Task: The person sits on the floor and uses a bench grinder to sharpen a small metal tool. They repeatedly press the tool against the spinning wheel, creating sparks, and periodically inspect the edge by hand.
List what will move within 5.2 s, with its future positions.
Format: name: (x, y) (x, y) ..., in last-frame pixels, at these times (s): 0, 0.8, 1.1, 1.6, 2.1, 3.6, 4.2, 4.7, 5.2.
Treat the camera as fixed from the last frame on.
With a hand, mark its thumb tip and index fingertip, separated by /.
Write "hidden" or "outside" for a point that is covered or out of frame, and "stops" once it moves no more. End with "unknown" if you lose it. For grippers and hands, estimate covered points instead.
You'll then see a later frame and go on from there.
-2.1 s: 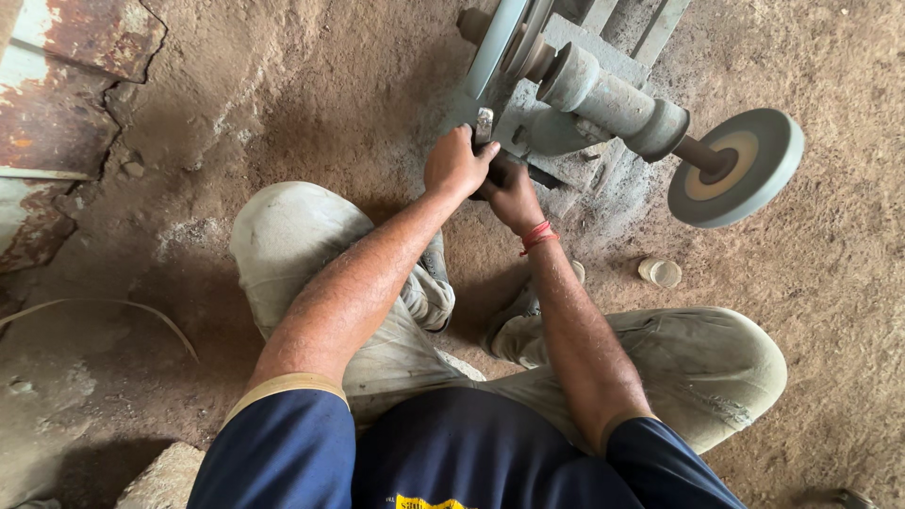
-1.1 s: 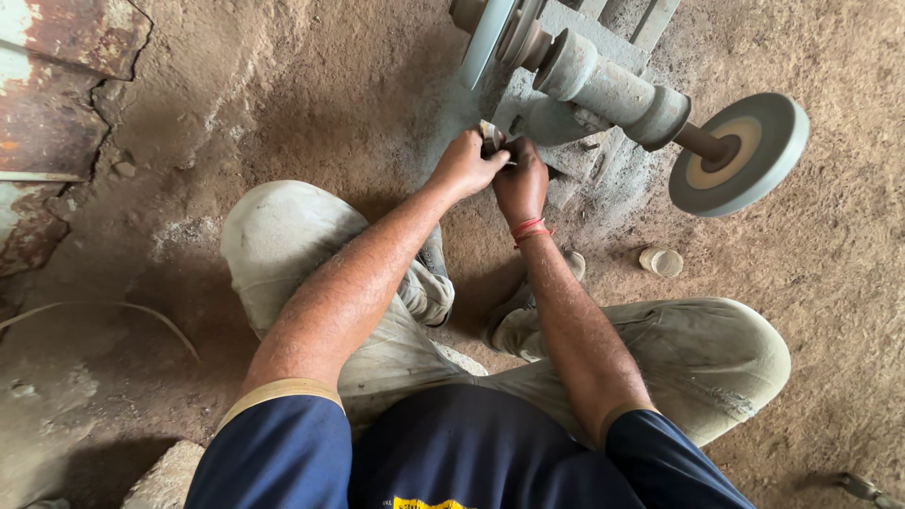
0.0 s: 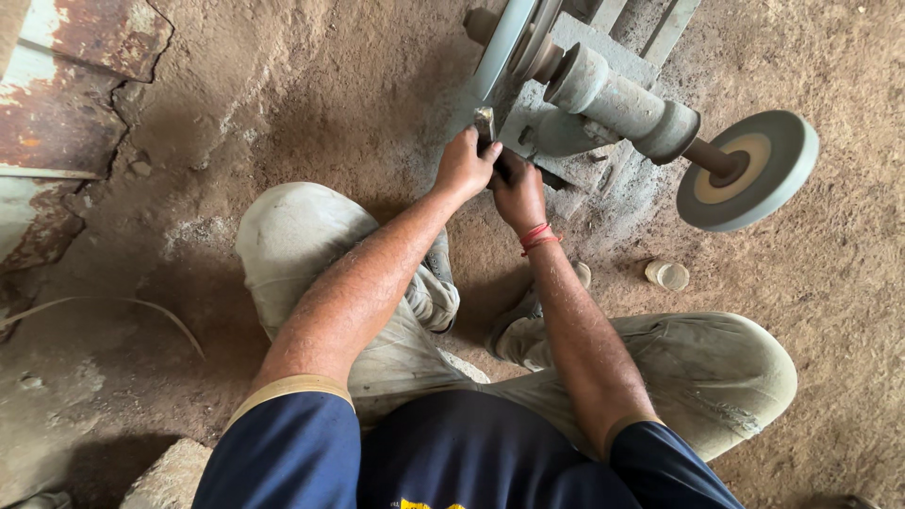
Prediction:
dark metal tool bit with ground tip: (486, 134) (490, 133) (490, 134) (505, 149) (508, 153) (481, 125) stops
left hand: (499, 144)/(481, 141) (500, 142)/(484, 143) (500, 143)/(484, 142) (516, 163)/(501, 155) (516, 166)/(515, 149) (493, 133)/(476, 137) stops
right hand: (491, 170)/(492, 147) (490, 166)/(490, 155) (490, 166)/(492, 160) (507, 174)/(511, 157) (505, 177)/(516, 155) (482, 157)/(482, 152) stops

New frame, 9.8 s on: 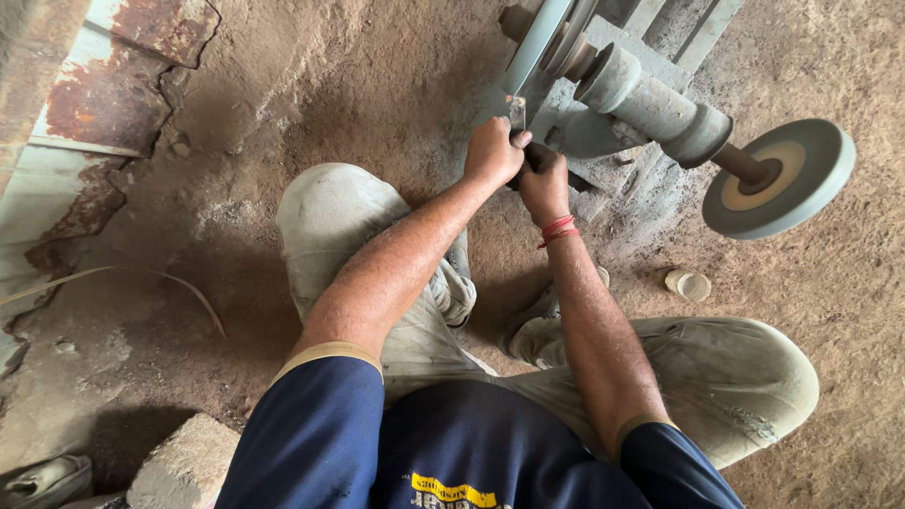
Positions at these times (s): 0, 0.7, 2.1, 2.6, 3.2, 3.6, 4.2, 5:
dark metal tool bit with ground tip: (518, 124) (521, 130) (609, 151) (613, 182) (610, 191) (607, 199) (612, 156) (603, 137)
left hand: (532, 133)/(512, 142) (542, 136)/(518, 142) (637, 181)/(641, 160) (640, 192)/(674, 146) (623, 194)/(680, 152) (602, 189)/(681, 159) (635, 189)/(663, 138) (623, 167)/(621, 139)
right hand: (519, 156)/(510, 151) (518, 163)/(516, 153) (615, 161)/(654, 171) (600, 163)/(644, 158) (595, 162)/(636, 166) (601, 159)/(639, 167) (591, 162)/(643, 166) (598, 156)/(644, 158)

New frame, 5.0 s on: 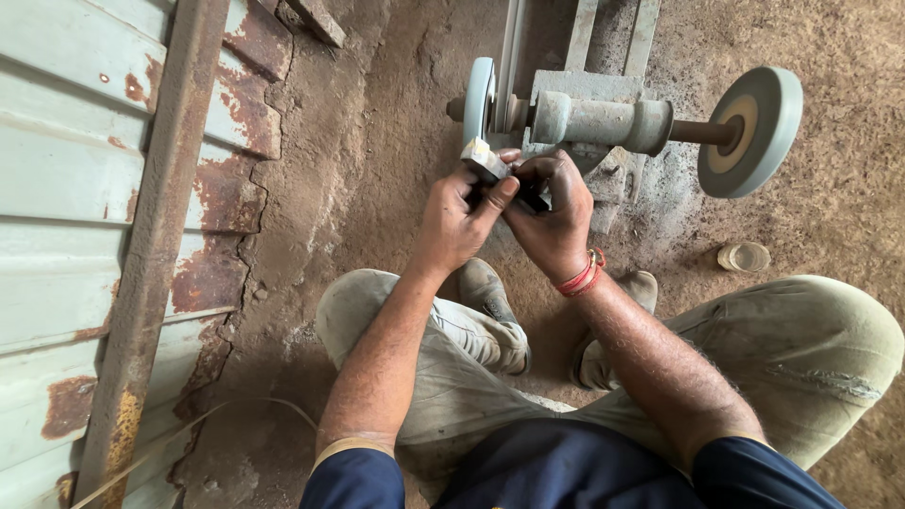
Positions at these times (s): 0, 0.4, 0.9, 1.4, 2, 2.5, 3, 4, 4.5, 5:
dark metal tool bit with ground tip: (493, 170) (492, 172) (503, 179) (500, 172) (494, 167) (470, 169) (503, 154) (493, 163) (499, 184) (502, 191)
left hand: (515, 184)/(514, 164) (517, 182)/(508, 161) (518, 183)/(506, 154) (521, 186)/(510, 155) (494, 171)/(501, 143) (460, 154)/(482, 129) (495, 173)/(492, 131) (497, 172)/(470, 157) (476, 183)/(469, 186) (476, 174)/(474, 191)
right hand: (499, 183)/(525, 171) (500, 186)/(516, 168) (499, 190)/(510, 169) (501, 188)/(518, 175) (500, 188)/(526, 147) (489, 188)/(501, 142) (505, 183)/(498, 163) (521, 174)/(504, 160) (552, 157)/(505, 159) (554, 158)/(496, 160)

